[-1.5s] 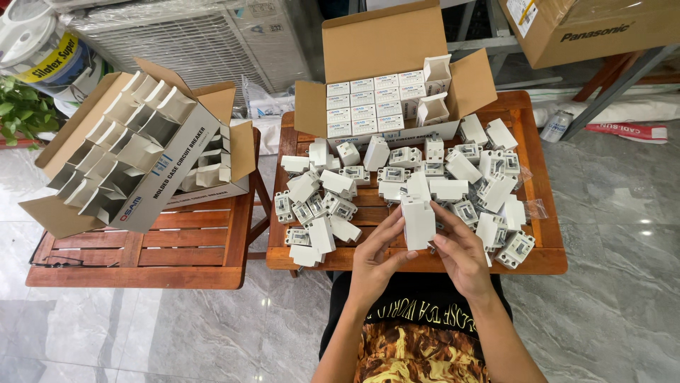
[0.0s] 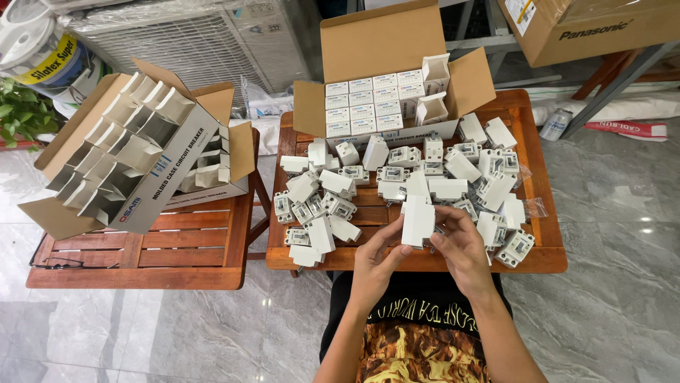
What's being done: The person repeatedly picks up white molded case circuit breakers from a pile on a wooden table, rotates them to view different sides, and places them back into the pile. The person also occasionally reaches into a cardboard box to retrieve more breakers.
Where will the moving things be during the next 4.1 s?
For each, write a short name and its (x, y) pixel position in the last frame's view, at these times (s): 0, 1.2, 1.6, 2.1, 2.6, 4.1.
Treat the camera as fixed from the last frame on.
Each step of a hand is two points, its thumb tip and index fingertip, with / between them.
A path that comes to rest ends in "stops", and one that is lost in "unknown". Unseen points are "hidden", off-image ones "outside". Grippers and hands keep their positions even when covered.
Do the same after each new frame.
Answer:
left hand: (412, 247)/(405, 217) (428, 255)/(400, 207) (435, 260)/(412, 213) (436, 261)/(414, 214) (434, 259)/(412, 212) (428, 255)/(407, 211)

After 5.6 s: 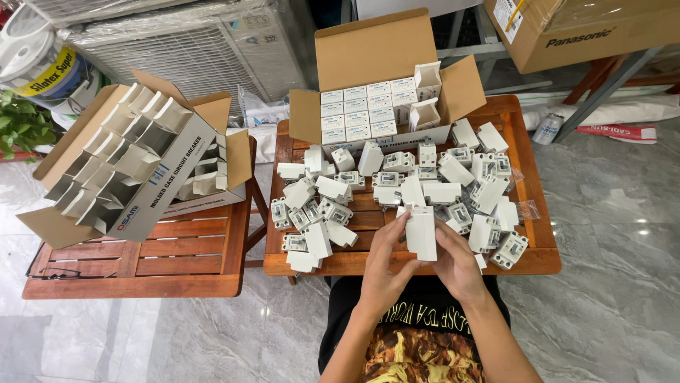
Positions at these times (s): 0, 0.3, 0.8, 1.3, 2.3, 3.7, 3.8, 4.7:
left hand: (426, 261)/(403, 217) (427, 261)/(405, 217) (427, 260)/(403, 214) (427, 256)/(403, 214) (421, 252)/(398, 209) (421, 256)/(412, 221) (421, 256)/(412, 222) (412, 254)/(408, 220)
right hand: (438, 230)/(420, 210) (440, 229)/(425, 202) (440, 230)/(427, 206) (437, 230)/(423, 209) (433, 228)/(415, 230) (439, 225)/(428, 217) (439, 225)/(430, 219) (431, 231)/(413, 218)

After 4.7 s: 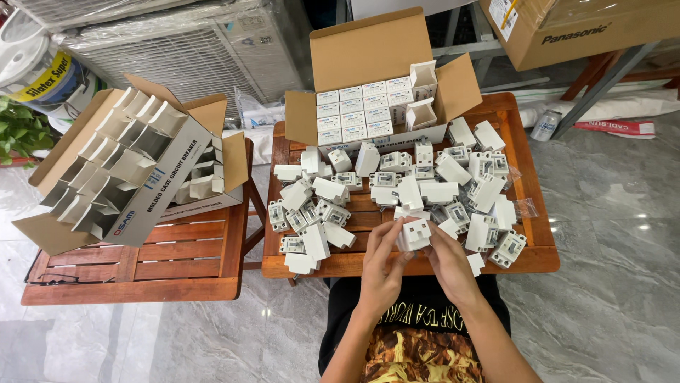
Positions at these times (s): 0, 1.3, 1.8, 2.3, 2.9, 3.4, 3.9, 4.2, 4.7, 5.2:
white circuit breaker: (414, 235) (472, 233) (442, 232) (380, 247) (379, 236) (381, 242) stops
small white cardboard box: (421, 115) (427, 104) (380, 220) (367, 241) (369, 243) (372, 246) (384, 244) stops
left hand: (408, 254)/(404, 221) (424, 114)/(415, 101) (391, 228)/(372, 209) (398, 258)/(372, 230) (399, 255)/(367, 230) (402, 259)/(366, 229) (397, 261)/(373, 231) (395, 257)/(379, 236) (393, 258)/(378, 238) (394, 260)/(373, 235)
right hand: (427, 231)/(410, 218) (481, 234)/(478, 219) (451, 234)/(451, 213) (381, 254)/(384, 226) (370, 247)/(377, 224) (374, 253)/(380, 234) (399, 252)/(391, 236) (455, 213)/(453, 206) (438, 215)/(440, 222) (437, 209)/(442, 212)

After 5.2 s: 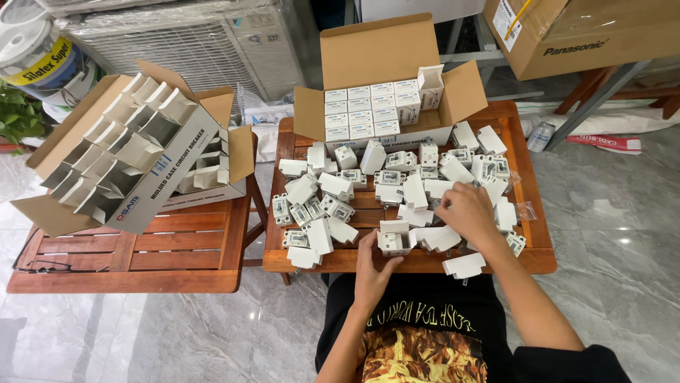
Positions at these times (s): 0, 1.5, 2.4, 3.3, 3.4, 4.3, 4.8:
small clear bag of screws: (438, 207) (404, 221) (396, 241) hidden hidden hidden hidden
left hand: (400, 257)/(380, 232) (395, 218)/(404, 213) (386, 255)/(377, 238) (387, 252)/(389, 241) (386, 252)/(389, 242) (391, 255)/(392, 251) (387, 253)/(391, 249)
right hand: (443, 210)/(447, 213) (412, 232)/(407, 225) (402, 238)/(399, 236) (408, 253)/(406, 242) (406, 252)/(403, 243) (404, 252)/(403, 249) (400, 253)/(400, 240)

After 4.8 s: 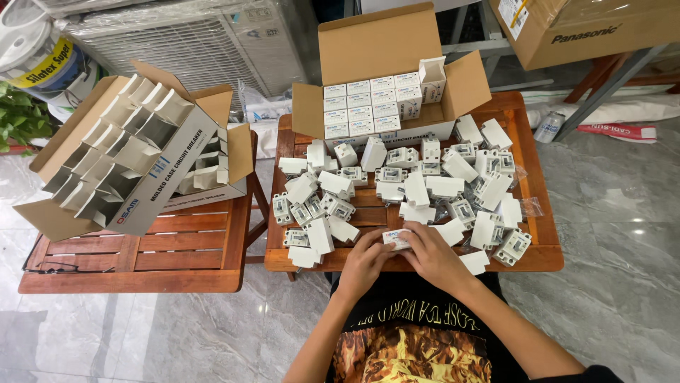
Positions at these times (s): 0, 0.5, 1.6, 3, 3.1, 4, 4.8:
small white cardboard box: (397, 239) (436, 127) (408, 108) (412, 115) stops
white circuit breaker: (495, 134) (495, 134) (495, 134) (490, 166) (467, 180) (418, 209) (433, 217)
left hand: (390, 250)/(393, 246) (400, 168)/(384, 140) (406, 156)/(384, 124) (437, 227)/(427, 191) (451, 234)/(431, 186) (410, 222)/(401, 189) (428, 233)/(414, 196)
right hand: (403, 250)/(402, 237) (437, 141)/(445, 114) (409, 116)/(416, 95) (507, 158)/(503, 146) (488, 175)/(484, 158) (424, 236)/(433, 204) (438, 229)/(441, 210)

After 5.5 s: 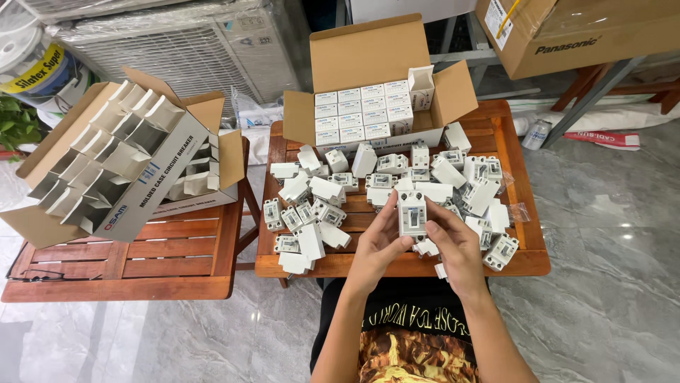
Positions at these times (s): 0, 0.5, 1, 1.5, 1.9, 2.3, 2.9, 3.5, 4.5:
left hand: (414, 241)/(396, 192) (411, 242)/(396, 196) (412, 245)/(397, 197) (407, 242)/(392, 198) (403, 242)/(388, 199) (404, 241)/(391, 199) (405, 240)/(394, 201) (401, 232)/(393, 203) (419, 249)/(398, 203)
right hand: (427, 224)/(425, 200) (422, 238)/(427, 202) (417, 245)/(417, 215) (424, 240)/(427, 207) (423, 238)/(423, 209) (421, 238)/(422, 209) (428, 237)/(429, 206) (432, 229)/(423, 206) (436, 231)/(427, 197)

